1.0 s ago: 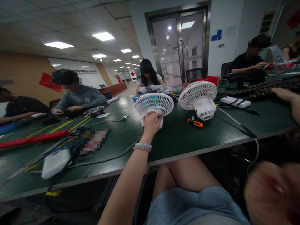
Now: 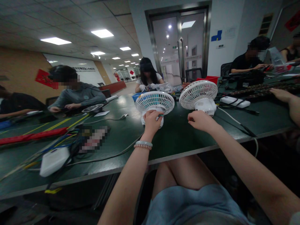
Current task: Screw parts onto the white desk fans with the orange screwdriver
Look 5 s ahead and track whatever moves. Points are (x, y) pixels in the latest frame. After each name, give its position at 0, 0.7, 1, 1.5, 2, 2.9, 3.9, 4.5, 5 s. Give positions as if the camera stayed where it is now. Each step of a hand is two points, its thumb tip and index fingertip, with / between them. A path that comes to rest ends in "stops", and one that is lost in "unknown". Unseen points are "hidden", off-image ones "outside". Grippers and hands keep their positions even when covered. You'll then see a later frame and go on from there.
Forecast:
orange and black screwdriver: (193, 112) (188, 98) (190, 101) (183, 105) stops
right hand: (190, 121)/(189, 122) (186, 100)/(186, 97) (189, 98)/(191, 94) (184, 102)/(187, 99) (183, 103)/(186, 99) (185, 105)/(186, 100) (188, 101)/(185, 103) stops

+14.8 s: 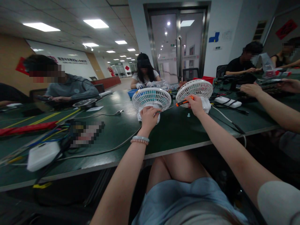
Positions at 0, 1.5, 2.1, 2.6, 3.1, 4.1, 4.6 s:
left hand: (158, 113)/(161, 111) (158, 113)/(159, 107) (158, 114)/(160, 108) (157, 115)/(157, 105) stops

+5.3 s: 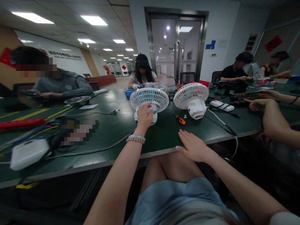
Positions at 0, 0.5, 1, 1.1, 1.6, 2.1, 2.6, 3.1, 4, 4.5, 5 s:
left hand: (152, 110)/(152, 104) (139, 110)/(138, 106) (136, 113)/(135, 116) (137, 114)/(135, 116) (139, 110)/(135, 117) (143, 110)/(132, 112) (143, 109)/(127, 104) (148, 108)/(132, 103) (148, 108)/(135, 103) (146, 108)/(132, 103) (143, 109)/(125, 104)
right hand: (178, 146)/(180, 132) (156, 127)/(164, 121) (150, 109)/(157, 113) (152, 108)/(155, 115) (150, 114)/(154, 115) (152, 115)/(155, 113) (154, 125)/(150, 118) (155, 123)/(153, 115) (157, 123)/(154, 116) (157, 122)/(153, 117) (157, 123)/(153, 120)

